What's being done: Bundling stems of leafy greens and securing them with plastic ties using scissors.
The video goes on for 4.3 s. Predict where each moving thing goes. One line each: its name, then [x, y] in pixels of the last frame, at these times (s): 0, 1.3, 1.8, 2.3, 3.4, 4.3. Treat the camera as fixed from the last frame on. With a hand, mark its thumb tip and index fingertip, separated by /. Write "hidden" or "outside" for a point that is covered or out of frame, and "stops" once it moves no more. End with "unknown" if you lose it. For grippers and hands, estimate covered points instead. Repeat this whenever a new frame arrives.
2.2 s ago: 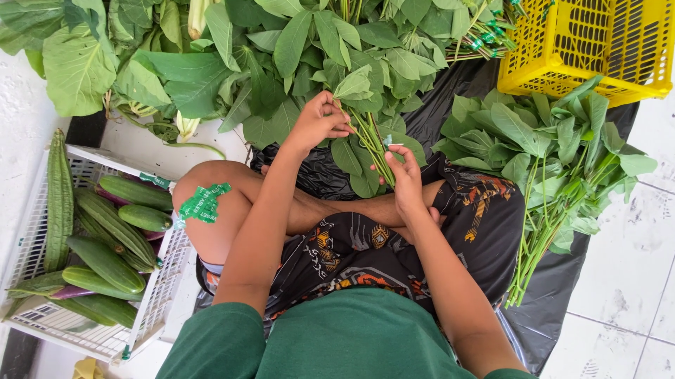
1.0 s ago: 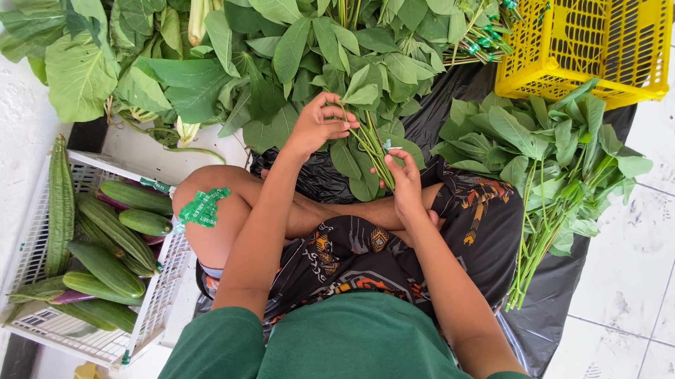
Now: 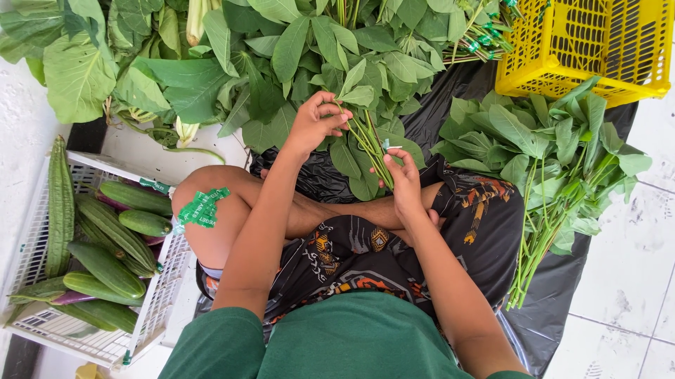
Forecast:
bunch of cassava leaves: [343, 82] [330, 75] [330, 75] [330, 75] [330, 90] [330, 93]
green plastic tie: [386, 145] [361, 170] [183, 188] [158, 187] hidden hidden
left hand: [345, 117]/[340, 102] [353, 159]/[356, 159] [172, 190]/[161, 186] [148, 204]/[119, 204] [338, 118]/[320, 130] [318, 122]/[306, 132]
right hand: [388, 156]/[389, 152] [371, 162]/[378, 158] [192, 187]/[205, 148] [190, 176]/[200, 160] [348, 161]/[356, 140] [364, 147]/[381, 123]

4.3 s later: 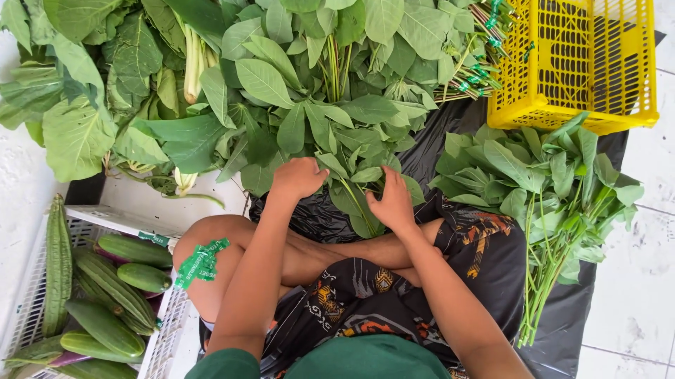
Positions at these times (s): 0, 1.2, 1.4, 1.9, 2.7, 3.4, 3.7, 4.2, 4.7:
bunch of cassava leaves: [332, 142] [356, 117] [370, 120] [487, 137] [534, 201] [531, 202] [533, 198] [536, 200] [541, 201]
small scissors: hidden hidden [371, 195] [384, 198] [405, 202] stops
left hand: [323, 171]/[312, 179] [352, 206]/[352, 203] [365, 208]/[368, 194] [448, 238]/[468, 214] [554, 282]/[554, 266] [582, 268]/[551, 267] [583, 261]/[569, 260] [590, 290]/[618, 265] [599, 287]/[627, 283]
right hand: [369, 192]/[383, 167] [386, 186]/[399, 180] [391, 191]/[416, 174] [499, 224]/[523, 220] [553, 297]/[587, 296] [583, 295]/[577, 300] [590, 298]/[595, 294] stops

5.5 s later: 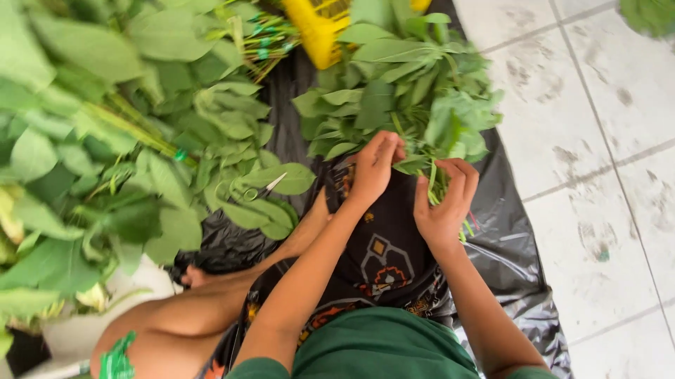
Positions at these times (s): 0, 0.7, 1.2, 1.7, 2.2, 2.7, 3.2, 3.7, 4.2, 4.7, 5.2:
bunch of cassava leaves: [417, 105] [421, 88] stops
bunch of cassava leaves: [96, 115] [96, 115] [96, 115] [96, 115] [96, 115] [74, 90] [43, 98] outside outside outside outside
small scissors: [263, 189] [243, 195] [263, 198] [249, 175] [231, 164] [239, 157] [250, 168] [261, 165] [271, 153] [253, 176] [239, 220]
green plastic tie: [180, 156] [180, 156] [180, 156] [180, 156] [180, 156] hidden hidden hidden hidden hidden [78, 266]
left hand: [394, 137]/[403, 147] [218, 220]/[214, 214] [241, 218]/[243, 205] [210, 205]/[210, 197] [157, 157]/[141, 149] [167, 145]/[159, 145] [142, 142]/[146, 156] [69, 172]/[78, 193] [8, 279]/[2, 253] [38, 260]/[21, 254] [32, 228]/[58, 229]
right hand: [423, 172]/[435, 160] [246, 202]/[242, 191] [267, 202]/[265, 195] [248, 186]/[255, 186] [232, 175]/[237, 176] [239, 171]/[245, 172] [243, 169]/[249, 173] [254, 181]/[249, 161] [262, 172]/[267, 175] [253, 190]/[245, 185] [236, 241]/[222, 218]

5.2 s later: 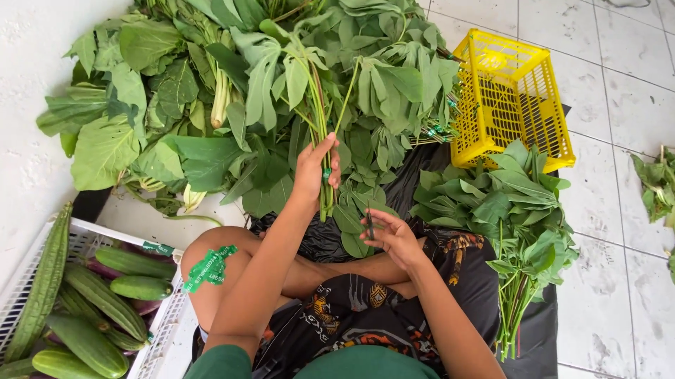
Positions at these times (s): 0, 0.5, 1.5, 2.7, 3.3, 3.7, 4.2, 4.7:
bunch of cassava leaves: [322, 89] [328, 88] [326, 90] [323, 95] [325, 97] [326, 95] [323, 96] [309, 95]
small scissors: [369, 221] [363, 230] [354, 228] [389, 210] [359, 224] [357, 223] [357, 224] [377, 193]
green plastic tie: [327, 174] [345, 185] [347, 191] [347, 192] [346, 192] [348, 195] [345, 195] [335, 186]
left hand: [330, 135]/[335, 146] [342, 142]/[345, 150] [344, 147]/[348, 152] [349, 148]/[345, 153] [347, 149]/[344, 153] [349, 152]/[347, 156] [344, 150]/[344, 155] [332, 142]/[329, 145]
right hand: [371, 233]/[368, 211] [368, 251]/[356, 240] [348, 244]/[353, 230] [384, 218]/[393, 213] [361, 244]/[362, 247] [352, 243]/[358, 238] [352, 240]/[366, 233] [374, 200]/[382, 200]

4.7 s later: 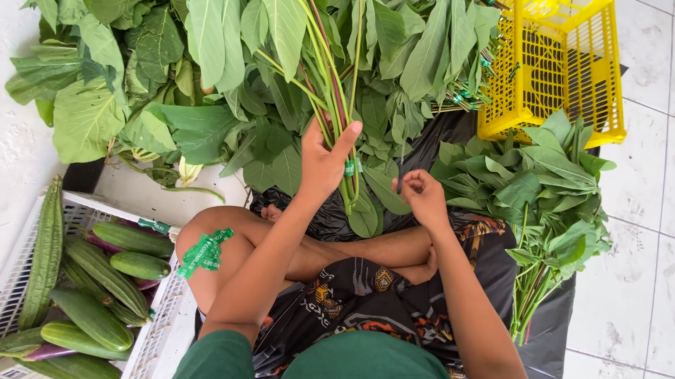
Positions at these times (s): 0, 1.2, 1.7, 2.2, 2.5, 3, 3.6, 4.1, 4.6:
bunch of cassava leaves: [329, 58] [363, 62] [369, 69] [372, 72] [373, 72] [343, 62] [353, 68] [351, 69] [347, 68]
small scissors: [400, 177] [418, 153] stops
green plastic tie: [352, 166] [380, 179] [377, 187] [373, 204] [376, 208] [353, 227] [384, 205] [385, 210] hidden
left hand: [356, 125]/[351, 128] [390, 145]/[386, 144] [381, 142]/[389, 147] [389, 144]/[393, 149] [392, 148]/[397, 152] [373, 126]/[373, 130] [383, 142]/[381, 141] [381, 139]/[379, 126] [382, 139]/[378, 131]
right hand: [396, 182]/[404, 183] [393, 178]/[389, 177] [389, 190]/[371, 194] [369, 218]/[363, 220] [373, 223]/[367, 225] [366, 237]/[363, 241] [389, 202]/[390, 180] [391, 186]/[390, 183] [386, 175]/[393, 173]

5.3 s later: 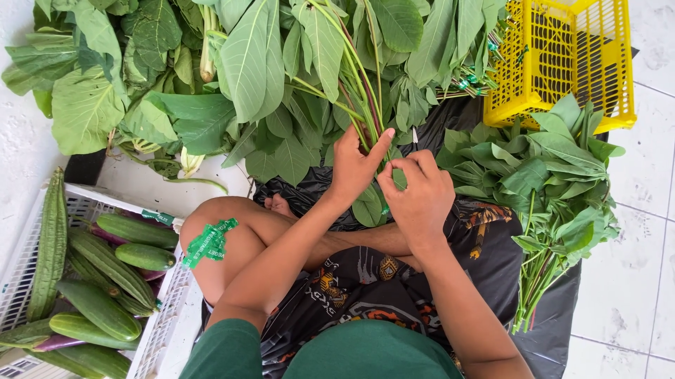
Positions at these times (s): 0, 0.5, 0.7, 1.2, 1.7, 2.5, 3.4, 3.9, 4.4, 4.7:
bunch of cassava leaves: [348, 61] [351, 63] [354, 63] [367, 64] [366, 66] [349, 64] [341, 86] [314, 71] stops
green plastic tie: hidden hidden [382, 212] [377, 215] [378, 216] [374, 205] [390, 194] [378, 170] [236, 203] [157, 243]
left hand: [387, 135]/[380, 126] [383, 132]/[380, 131] [386, 133]/[381, 133] [390, 137]/[385, 143] [390, 138]/[383, 142] [375, 120]/[370, 130] [370, 156]/[346, 176] [364, 181]/[359, 180] [220, 221]/[215, 219] [145, 254]/[134, 254]
right hand: [395, 164]/[395, 167] [389, 167]/[389, 160] [388, 169]/[383, 155] [391, 175]/[385, 167] [393, 170]/[387, 170] [381, 195]/[398, 177] [403, 196]/[423, 181] [393, 179]/[415, 166] [247, 201]/[265, 177] [168, 236]/[179, 211]

